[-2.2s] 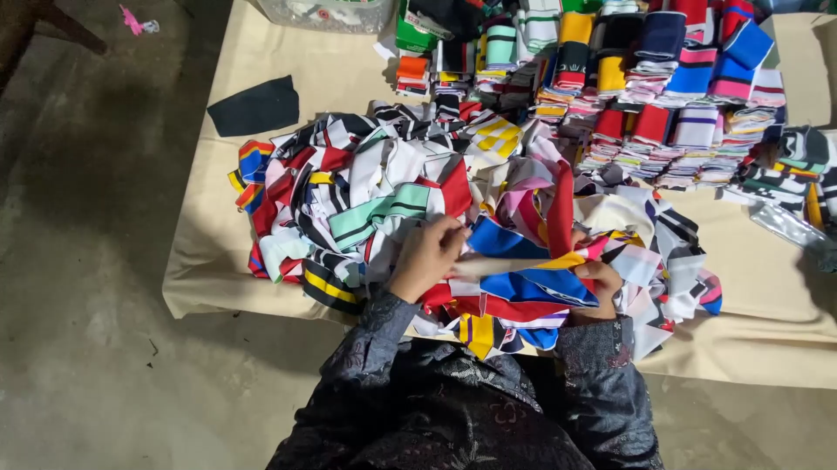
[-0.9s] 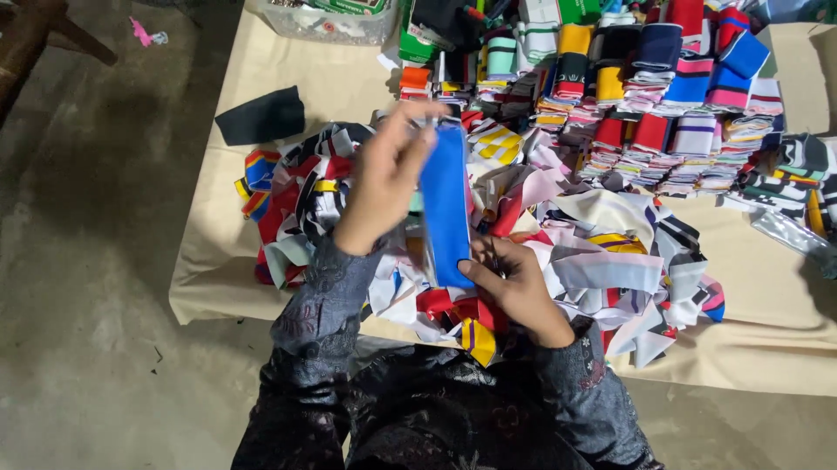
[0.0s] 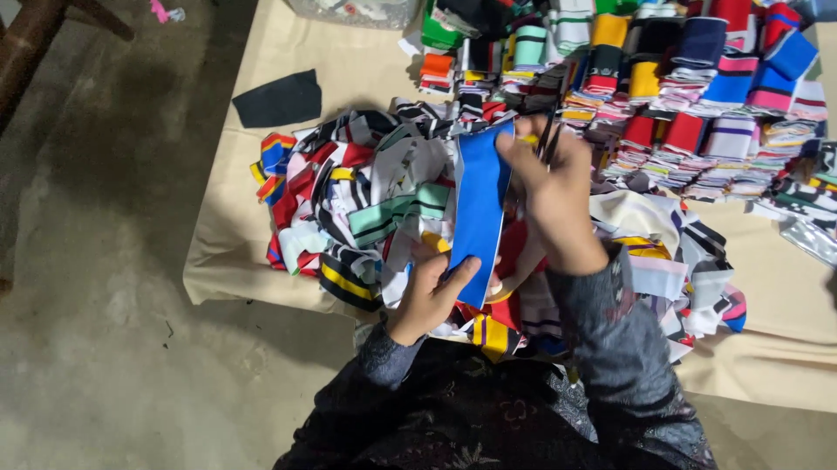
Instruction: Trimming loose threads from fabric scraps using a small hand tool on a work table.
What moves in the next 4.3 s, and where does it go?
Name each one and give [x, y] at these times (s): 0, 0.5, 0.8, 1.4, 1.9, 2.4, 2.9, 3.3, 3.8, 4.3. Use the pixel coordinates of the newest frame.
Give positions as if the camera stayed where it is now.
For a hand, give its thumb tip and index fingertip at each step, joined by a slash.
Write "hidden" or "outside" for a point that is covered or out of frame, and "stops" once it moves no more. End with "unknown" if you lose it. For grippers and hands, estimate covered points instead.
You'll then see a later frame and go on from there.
blue fabric strip: [480, 213] [457, 189] [453, 189] [453, 200] [462, 172] [463, 172] [461, 168] stops
small black thread snips: [549, 136] [530, 203] [508, 263] [505, 260] [529, 260] [530, 262] [531, 268] [529, 263] [531, 265] [527, 259]
left hand: [490, 258]/[474, 291] [442, 240]/[435, 238] [429, 235]/[428, 219] [442, 228]/[451, 204] [502, 213]/[509, 206] [520, 237]/[525, 228] [520, 242]/[520, 238] [519, 239]/[522, 236] [517, 239]/[519, 237] [515, 229]/[509, 238]
right hand: [500, 133]/[508, 137] [514, 223]/[518, 210] [479, 264]/[479, 256] [476, 264]/[483, 248] [535, 245]/[506, 233] [535, 250]/[508, 252] [529, 256]/[506, 252] [528, 248]/[512, 254] [528, 246]/[507, 259] [529, 235]/[515, 273]

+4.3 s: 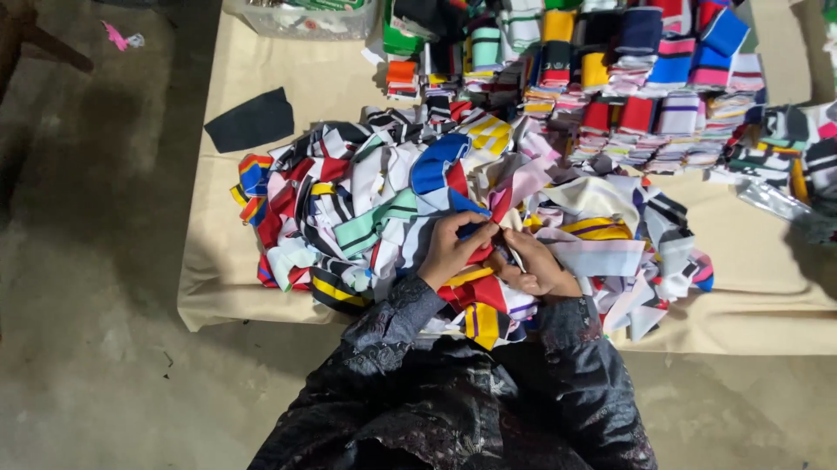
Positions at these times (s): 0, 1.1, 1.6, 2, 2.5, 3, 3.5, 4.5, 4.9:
blue fabric strip: [434, 174] [443, 179] [437, 171] [445, 177] [446, 177] [447, 173] [449, 171] [453, 152] [447, 148]
small black thread snips: [510, 251] [500, 248] [503, 241] [512, 217] [496, 226] [491, 227] [486, 222] [490, 189] [485, 190]
left hand: [495, 225]/[490, 234] [495, 226]/[493, 231] [474, 215]/[475, 196] [479, 199]/[478, 191] [471, 192]/[485, 192] [471, 204]/[481, 192] [470, 201]/[480, 191] [467, 158]/[473, 145] [466, 162]/[469, 152]
right hand: [510, 229]/[500, 265] [503, 227]/[488, 247] [512, 228]/[493, 239] [524, 205]/[498, 210] [506, 217]/[484, 221] [502, 217]/[481, 221] [499, 219]/[476, 224] [498, 175]/[478, 189] [489, 180]/[470, 188]

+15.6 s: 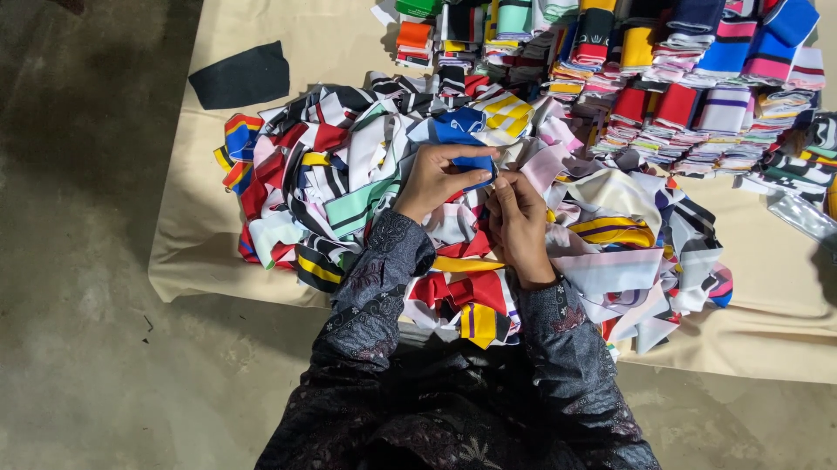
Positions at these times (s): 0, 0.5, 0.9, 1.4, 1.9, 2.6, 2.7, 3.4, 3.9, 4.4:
left hand: [494, 175]/[496, 145] [495, 178]/[500, 148] [488, 163]/[497, 145] [494, 167]/[496, 144] [492, 171]/[496, 147] [492, 174]/[497, 145] [495, 174]/[499, 145] [486, 156]/[493, 140] [492, 171]/[497, 146] [491, 167]/[494, 142]

